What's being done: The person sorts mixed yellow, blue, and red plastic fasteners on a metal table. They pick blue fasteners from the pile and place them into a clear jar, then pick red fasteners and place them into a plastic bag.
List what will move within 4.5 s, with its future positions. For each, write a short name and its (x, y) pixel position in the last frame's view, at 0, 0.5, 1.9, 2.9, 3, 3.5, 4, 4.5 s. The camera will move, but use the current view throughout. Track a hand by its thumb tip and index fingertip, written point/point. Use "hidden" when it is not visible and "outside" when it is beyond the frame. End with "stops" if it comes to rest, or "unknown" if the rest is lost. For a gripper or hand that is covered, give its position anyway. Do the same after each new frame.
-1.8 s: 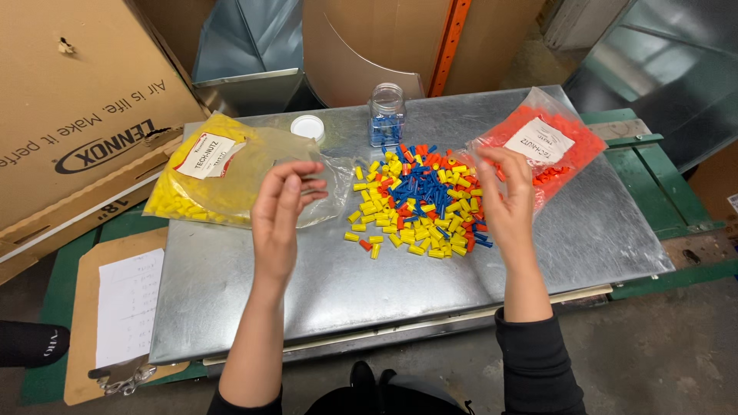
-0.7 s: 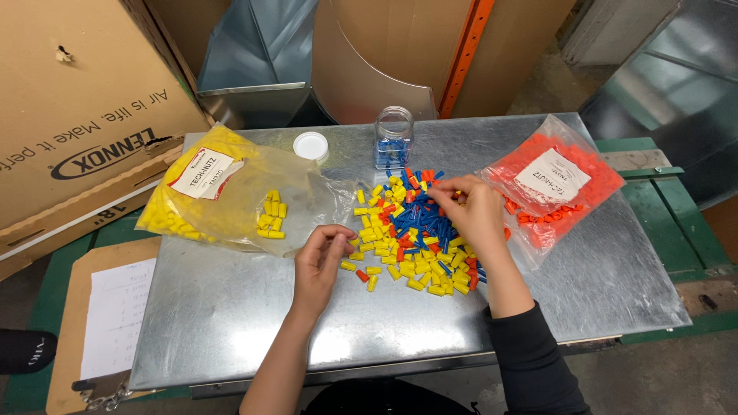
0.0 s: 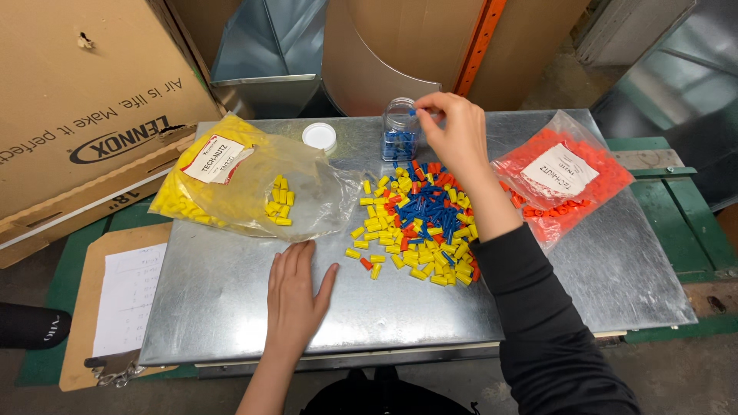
small yellow wire nut: hidden hidden (473, 191) (472, 192) (474, 193) (297, 211) stops
small yellow wire nut: hidden hidden hidden hidden hidden hidden (462, 201) (383, 189)
right hand: (420, 111)/(414, 109) (434, 135)/(428, 126) (521, 199)/(520, 194) (478, 200)/(474, 191) (475, 203)/(473, 191) (310, 204)/(308, 195) (460, 205)/(463, 195) (385, 192)/(387, 183)

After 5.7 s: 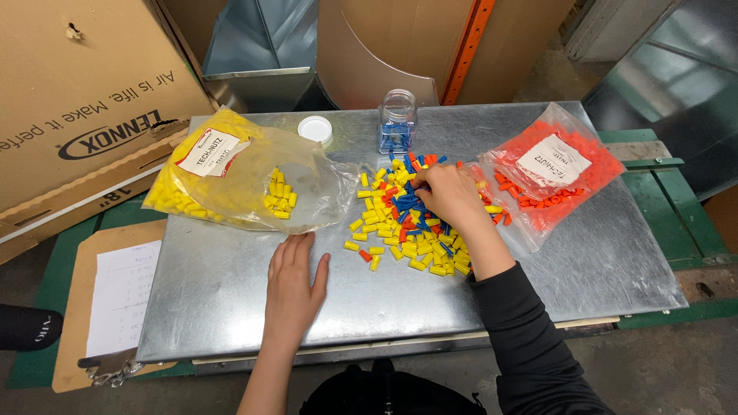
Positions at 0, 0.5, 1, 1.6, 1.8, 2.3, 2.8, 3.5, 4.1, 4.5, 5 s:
blue plastic wall anchor: (413, 187) (403, 101) hidden hidden hidden hidden hidden hidden hidden hidden hidden
small red wire nut: hidden hidden hidden hidden hidden hidden (428, 157) (521, 180) (537, 194) (549, 199) hidden
right hand: (420, 192)/(417, 189) (407, 104)/(405, 98) (430, 197)/(421, 186) (425, 200)/(420, 193) (433, 190)/(429, 185) (420, 112)/(417, 99) (430, 159)/(428, 156) (519, 189)/(522, 187) (549, 197)/(535, 197) (529, 197)/(531, 179) (507, 230)/(502, 220)

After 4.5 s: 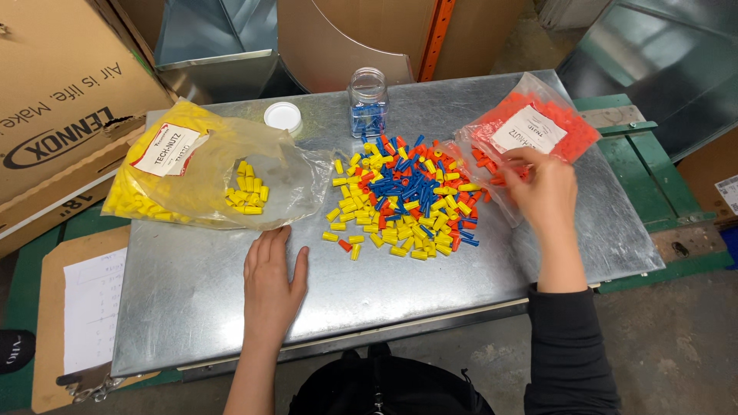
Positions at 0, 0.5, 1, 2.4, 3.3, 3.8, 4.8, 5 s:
small red wire nut: hidden (475, 199) (549, 173) hidden hidden hidden hidden hidden
small yellow wire nut: (467, 187) (467, 187) (467, 187) (467, 187) (467, 187) (467, 187) (461, 190) (363, 172)
right hand: (505, 173)/(506, 154) (486, 207)/(480, 197) (546, 181)/(552, 172) (534, 175)/(545, 178) (473, 209)/(477, 207) (531, 186)/(538, 183) (459, 205)/(468, 194) (370, 184)/(372, 167)

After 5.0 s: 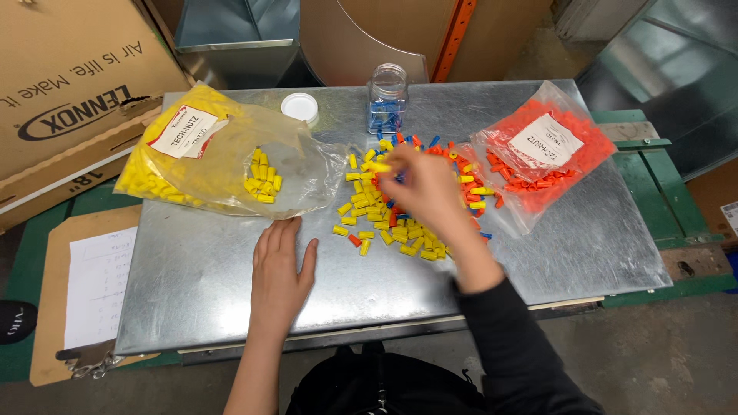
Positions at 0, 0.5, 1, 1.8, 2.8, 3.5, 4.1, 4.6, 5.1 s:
right hand: (386, 179)/(389, 163) (377, 171)/(369, 160) (385, 148)/(375, 141) (352, 166)/(351, 163) (356, 164)/(353, 160) (391, 163)/(393, 152) (427, 156)/(436, 149) (397, 158)/(399, 151) (347, 198)/(340, 192)

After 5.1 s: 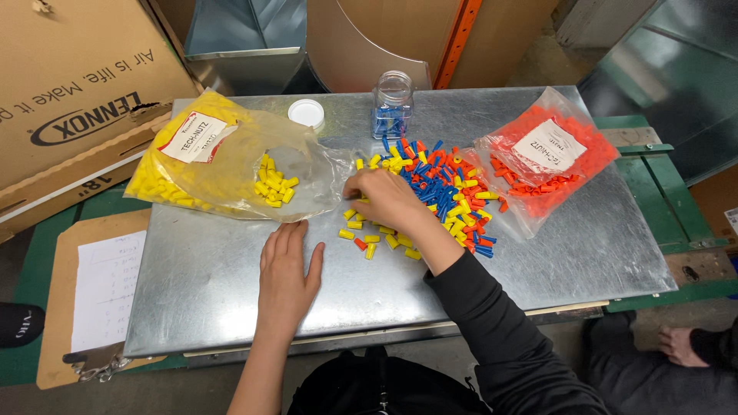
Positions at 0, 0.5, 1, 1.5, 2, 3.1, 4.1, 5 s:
small yellow wire nut: (346, 234) (346, 234) (346, 234) (346, 234) (346, 234) (346, 234) (346, 234) (323, 227)
right hand: (354, 202)/(347, 196) (360, 208)/(355, 202) (357, 167)/(354, 166) (376, 159)/(371, 150) (375, 170)/(378, 160) (361, 170)/(372, 167) (351, 223)/(348, 216) (328, 233)/(332, 228)

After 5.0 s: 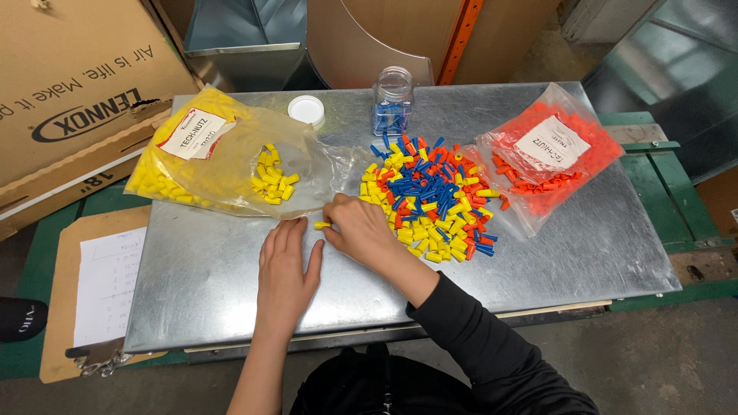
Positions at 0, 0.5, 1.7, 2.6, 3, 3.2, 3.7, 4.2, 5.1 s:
small red wire nut: (360, 241) (360, 241) (573, 193) hidden hidden hidden hidden hidden hidden
right hand: (328, 231)/(332, 226) (329, 184)/(327, 157) (559, 196)/(573, 192) (374, 236)/(370, 219) (368, 231)/(361, 213) (364, 233)/(357, 214) (330, 168)/(327, 165) (366, 218)/(356, 206) (429, 148)/(422, 147)

